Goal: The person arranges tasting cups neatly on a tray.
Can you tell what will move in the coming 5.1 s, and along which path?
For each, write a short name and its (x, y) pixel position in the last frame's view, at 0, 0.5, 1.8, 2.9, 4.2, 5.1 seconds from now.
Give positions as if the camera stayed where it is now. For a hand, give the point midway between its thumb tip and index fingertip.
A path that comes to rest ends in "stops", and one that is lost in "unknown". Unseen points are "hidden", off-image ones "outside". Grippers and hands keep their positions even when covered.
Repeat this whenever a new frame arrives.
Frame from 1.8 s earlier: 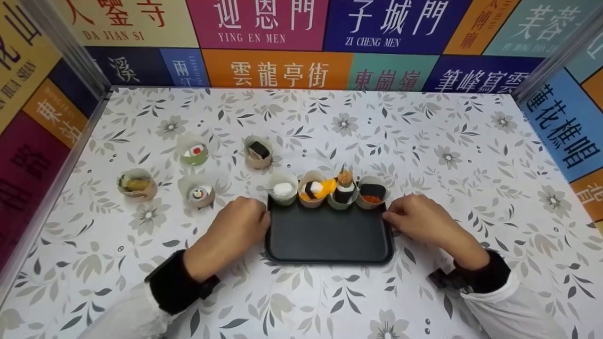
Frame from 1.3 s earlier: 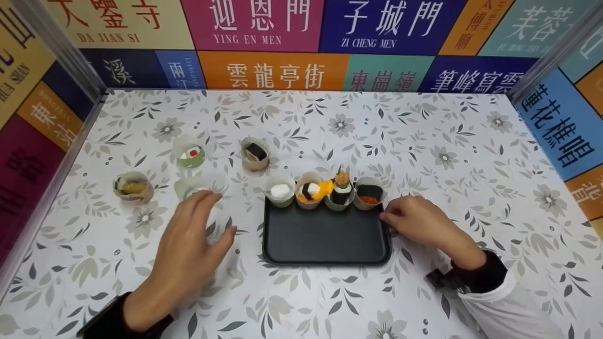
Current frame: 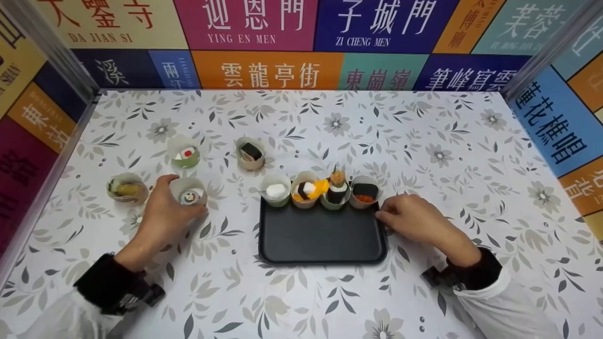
paper cup with round multicolored sushi roll: (188, 195) (189, 193) (225, 198) (319, 212) (370, 231) (371, 231)
left hand: (197, 188) (201, 188) (240, 195) (332, 208) (376, 229) (374, 225)

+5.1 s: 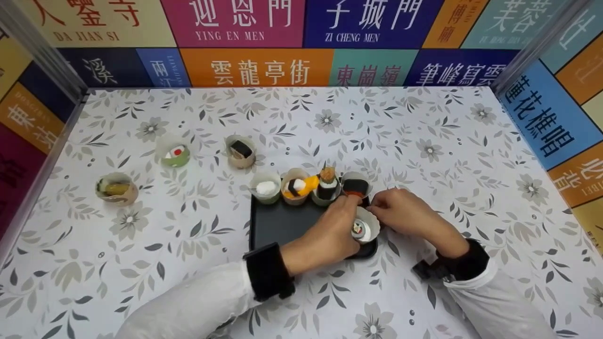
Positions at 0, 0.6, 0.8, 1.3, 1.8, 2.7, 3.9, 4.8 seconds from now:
paper cup with yellow-green sushi: (117, 189) (117, 189) (117, 189) (117, 189) (117, 189) (116, 188) (120, 184) (191, 194)
left hand: (363, 220) (330, 213) (298, 209) (226, 195) (170, 184) (127, 177) (133, 177) (204, 184)

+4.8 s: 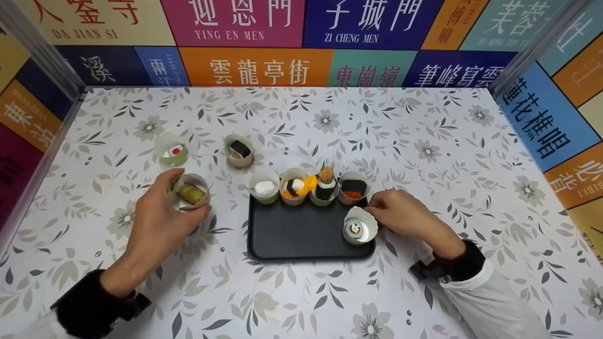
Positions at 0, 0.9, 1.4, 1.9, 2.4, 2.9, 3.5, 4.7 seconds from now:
paper cup with yellow-green sushi: (189, 193) (265, 201) (303, 209) (323, 219) (329, 225) stops
left hand: (202, 184) (278, 196) (314, 203) (333, 214) (338, 222) (337, 221) (339, 217) (230, 168)

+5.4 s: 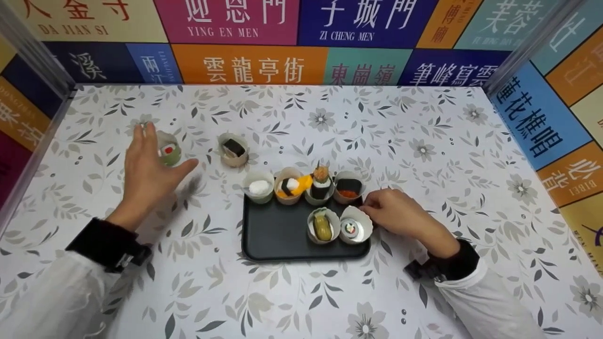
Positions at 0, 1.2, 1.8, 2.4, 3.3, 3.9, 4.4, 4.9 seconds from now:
green paper cup with red-centered sushi: (166, 150) (166, 148) (170, 153) (174, 160) (196, 177) (239, 197) (278, 215) (292, 225)
left hand: (179, 138) (175, 142) (177, 149) (184, 155) (207, 171) (251, 191) (287, 210) (298, 218)

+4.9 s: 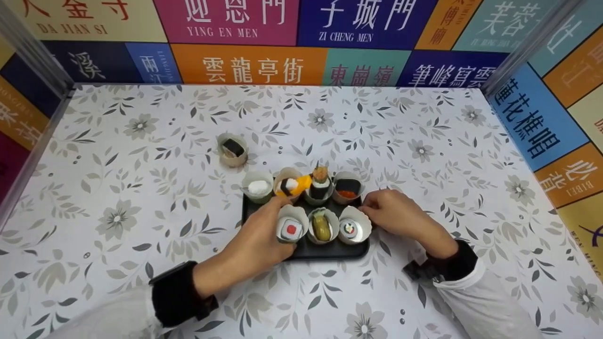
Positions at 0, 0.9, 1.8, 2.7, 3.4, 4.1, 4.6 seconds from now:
left hand: (297, 218) (297, 225) (303, 215) (243, 153) (231, 129) (243, 144) (240, 144)

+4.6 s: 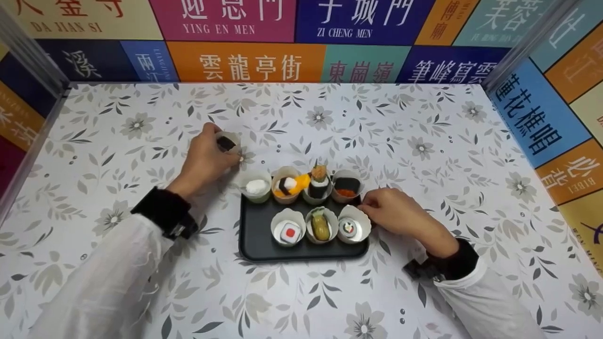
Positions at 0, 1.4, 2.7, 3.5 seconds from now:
brown paper cup with seaweed-wrapped sushi: (225, 145) (222, 154) (253, 222) (257, 229)
left hand: (237, 143) (235, 152) (264, 220) (266, 226)

